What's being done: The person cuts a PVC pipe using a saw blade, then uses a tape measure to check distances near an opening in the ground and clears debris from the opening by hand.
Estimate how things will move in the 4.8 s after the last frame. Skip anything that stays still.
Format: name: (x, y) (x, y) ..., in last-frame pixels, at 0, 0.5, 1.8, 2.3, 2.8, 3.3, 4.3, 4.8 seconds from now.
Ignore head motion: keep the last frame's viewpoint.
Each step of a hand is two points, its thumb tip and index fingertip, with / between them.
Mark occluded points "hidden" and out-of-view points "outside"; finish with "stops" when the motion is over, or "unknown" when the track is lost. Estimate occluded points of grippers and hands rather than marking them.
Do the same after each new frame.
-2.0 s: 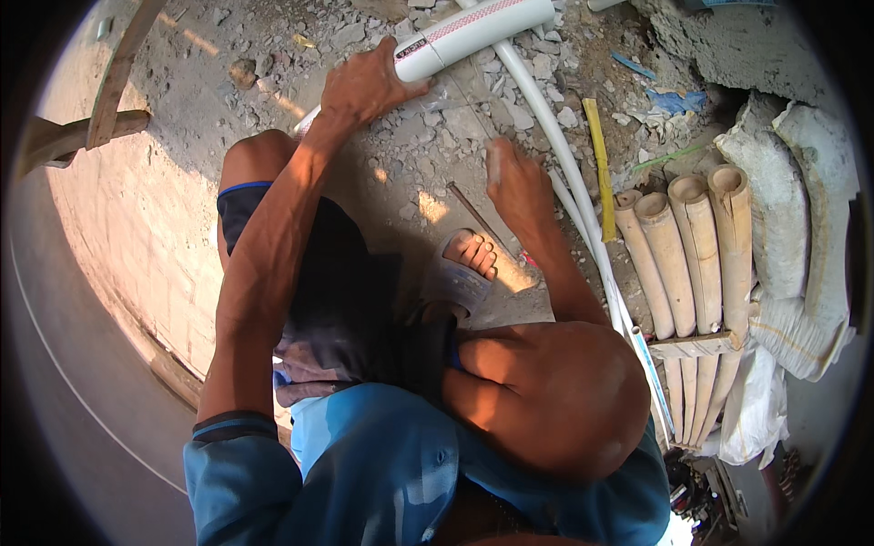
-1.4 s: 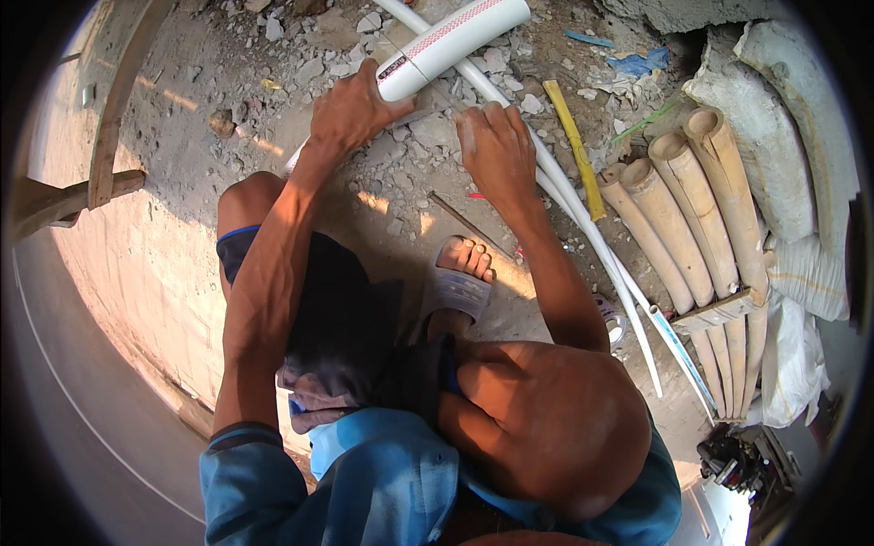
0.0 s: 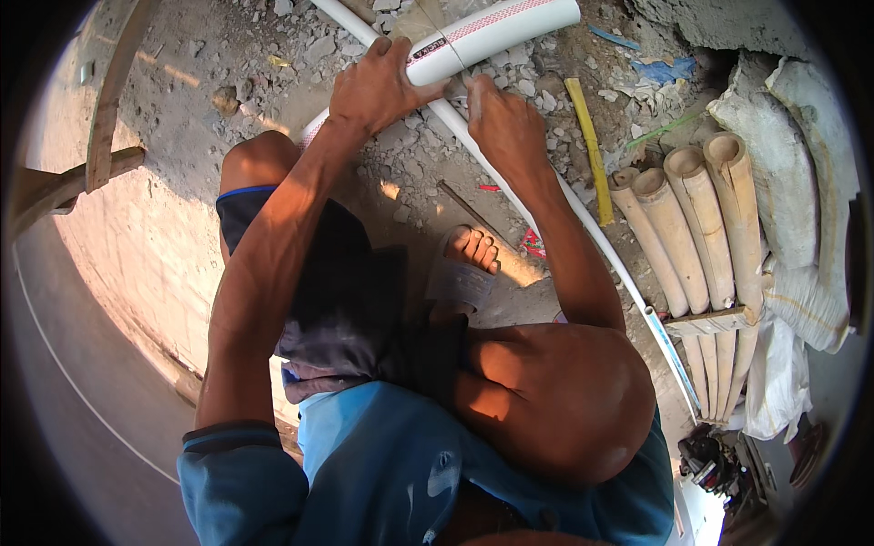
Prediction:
long wide white PVC pipe with red print: (427, 61) (434, 70) (425, 63) (431, 65) (451, 93) (436, 77) (436, 78) (431, 73)
thin metal saw blade: (457, 59) (481, 105) (463, 79) (481, 96) (477, 86) (480, 96) (497, 137) (468, 76)
left hand: (443, 90)/(404, 52) (446, 92)/(405, 56) (441, 92)/(402, 56) (448, 89)/(406, 59) (464, 119)/(424, 79) (458, 103)/(414, 68) stops
right hand: (484, 109)/(487, 106) (504, 146)/(509, 142) (487, 124)/(492, 121) (507, 147)/(511, 144) (484, 123)/(495, 131) (500, 145)/(506, 143) (522, 186)/(529, 180) (493, 133)/(498, 131)

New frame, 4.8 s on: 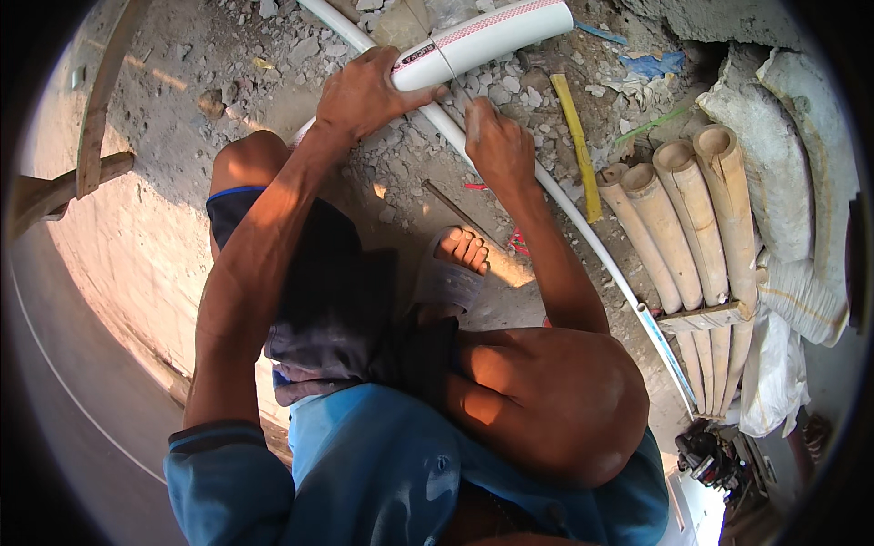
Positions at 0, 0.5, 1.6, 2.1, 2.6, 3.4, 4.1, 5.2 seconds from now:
thin metal saw blade: (452, 72) (464, 100) (459, 88) (477, 124) (460, 81) (442, 56) (463, 95) (433, 49)
left hand: (440, 96)/(396, 67) (438, 95)/(395, 64) (437, 94)/(391, 66) (439, 92)/(395, 64) (437, 90)/(393, 63) (437, 88)/(391, 64) (435, 84)/(391, 47) (424, 84)/(390, 50)
right hand: (478, 128)/(483, 126) (488, 154)/(494, 151) (477, 136)/(484, 135) (497, 159)/(501, 151) (482, 135)/(490, 136) (461, 104)/(470, 105) (483, 129)/(489, 125) (457, 78)/(449, 102)

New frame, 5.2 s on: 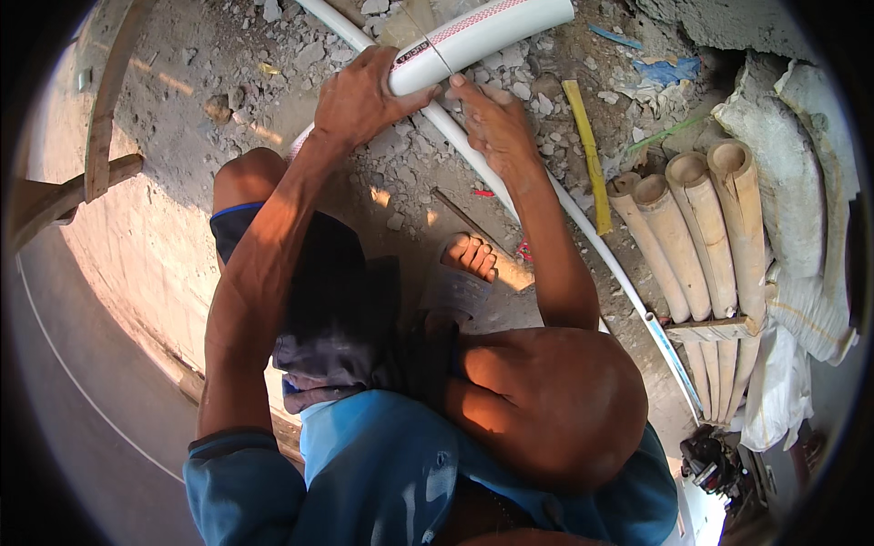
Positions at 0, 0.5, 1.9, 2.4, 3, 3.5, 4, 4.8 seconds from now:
thin metal saw blade: (442, 57) (472, 108) (448, 71) (468, 107) (453, 77) (455, 88) (468, 117) (469, 109)
left hand: (433, 93)/(398, 58) (435, 99)/(400, 60) (434, 93)/(397, 65) (440, 109)/(402, 78) (441, 103)/(405, 69) (438, 104)/(403, 73) (431, 104)/(395, 72) (439, 109)/(406, 75)
right hand: (467, 88)/(459, 111) (497, 139)/(493, 159) (467, 95)/(464, 116) (501, 155)/(493, 178) (471, 98)/(465, 121) (473, 112)/(467, 135) (499, 160)/(493, 179) (494, 141)/(487, 160)

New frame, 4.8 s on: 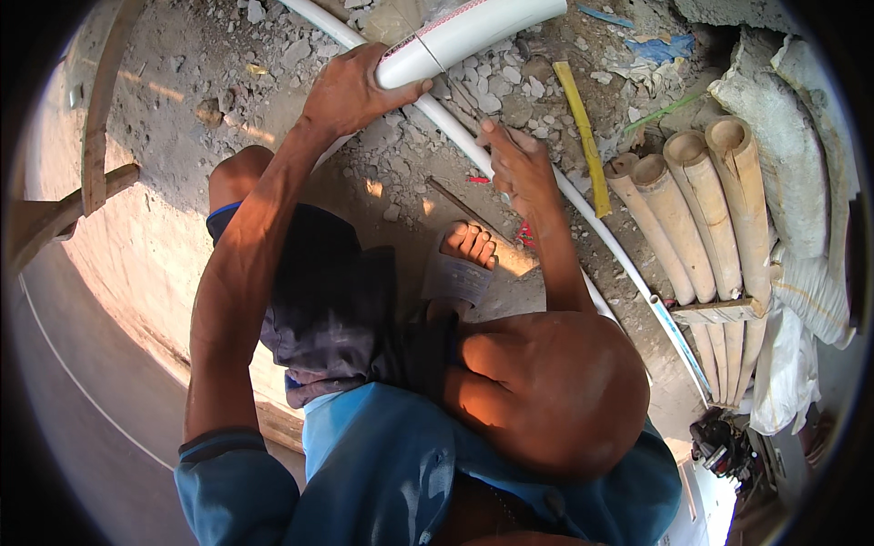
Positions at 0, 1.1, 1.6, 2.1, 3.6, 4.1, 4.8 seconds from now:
thin metal saw blade: (457, 93) (460, 101) (456, 86) (456, 91) (468, 106) (437, 56) (433, 55)
right hand: (485, 124)/(480, 144) (490, 160)/(492, 157) (483, 137)/(490, 140) (483, 142)/(486, 136) (491, 150)/(496, 151) (461, 101)/(470, 102) (457, 99)/(462, 100)

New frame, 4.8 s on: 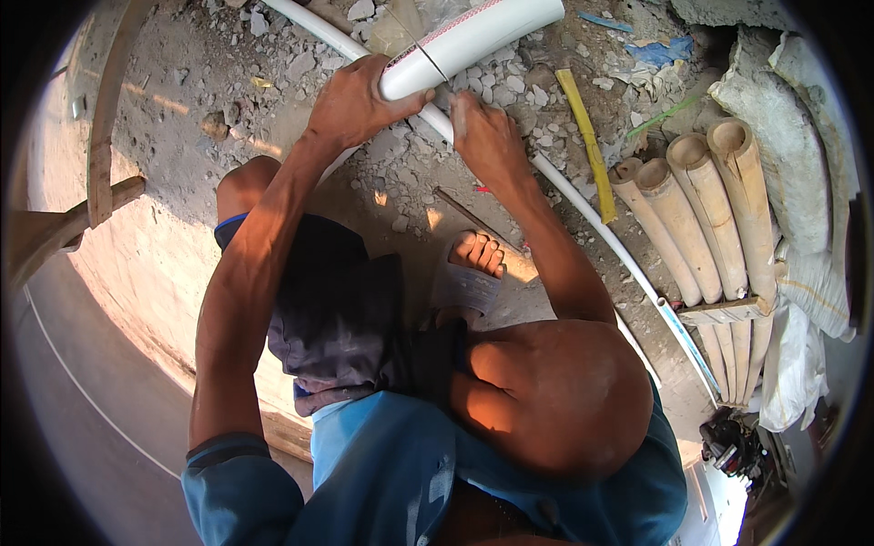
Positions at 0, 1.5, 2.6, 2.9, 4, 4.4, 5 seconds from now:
long wide white PVC pipe with red print: (400, 78) (359, 130) (343, 120) (340, 125) (331, 123) (331, 117) (326, 118)
thin metal saw blade: (436, 66) (428, 73) (422, 65) (427, 72) (417, 68) (404, 57) (431, 93)
left hand: (426, 100)/(390, 67) (417, 94)/(374, 72) (404, 79)/(365, 71) (399, 76)/(363, 73) (384, 70)/(360, 67) (382, 64)/(361, 69) (376, 67)/(354, 71)
right hand: (461, 108)/(467, 109) (465, 115)/(467, 116) (460, 114)/(465, 112) (460, 110)/(465, 112) (446, 99)/(449, 95) (447, 99)/(448, 96) (470, 135)/(472, 133)

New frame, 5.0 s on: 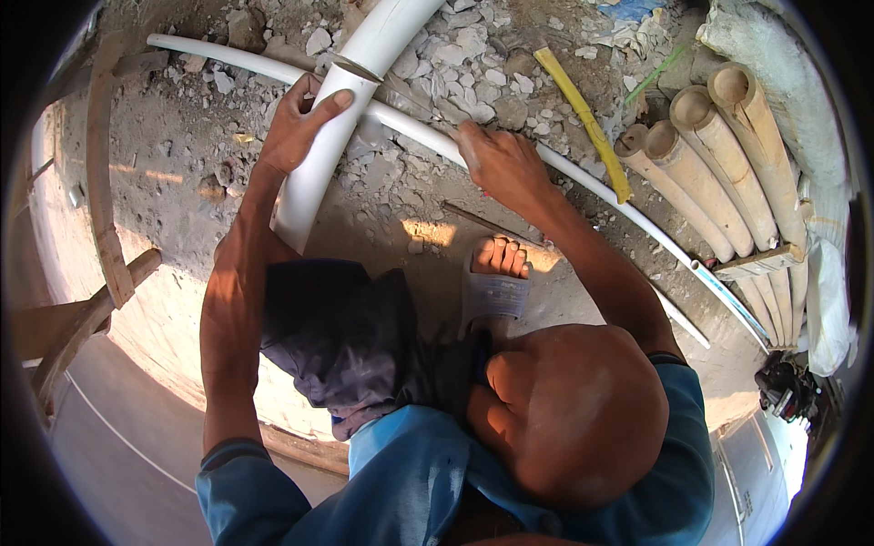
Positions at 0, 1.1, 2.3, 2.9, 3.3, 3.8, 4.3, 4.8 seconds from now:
long wide white PVC pipe with red print: (317, 157) (309, 181) (287, 172) (217, 52) (568, 118) (559, 191) (579, 145) (632, 201)
thin metal saw blade: (417, 106) (399, 92) (390, 94) (475, 136) stops
short white PVC pipe piece: (392, 27) (380, 41) outside stops
left hand: (352, 96)/(334, 103) (344, 91)/(342, 96) (326, 113)/(274, 87) unknown
right hand: (466, 141)/(468, 138) (445, 126)/(446, 122) (471, 129)/(467, 122) (384, 263)/(421, 118) (584, 330)/(582, 218) (603, 356)/(631, 284) (633, 286)/(668, 230) (674, 358)/(611, 338)

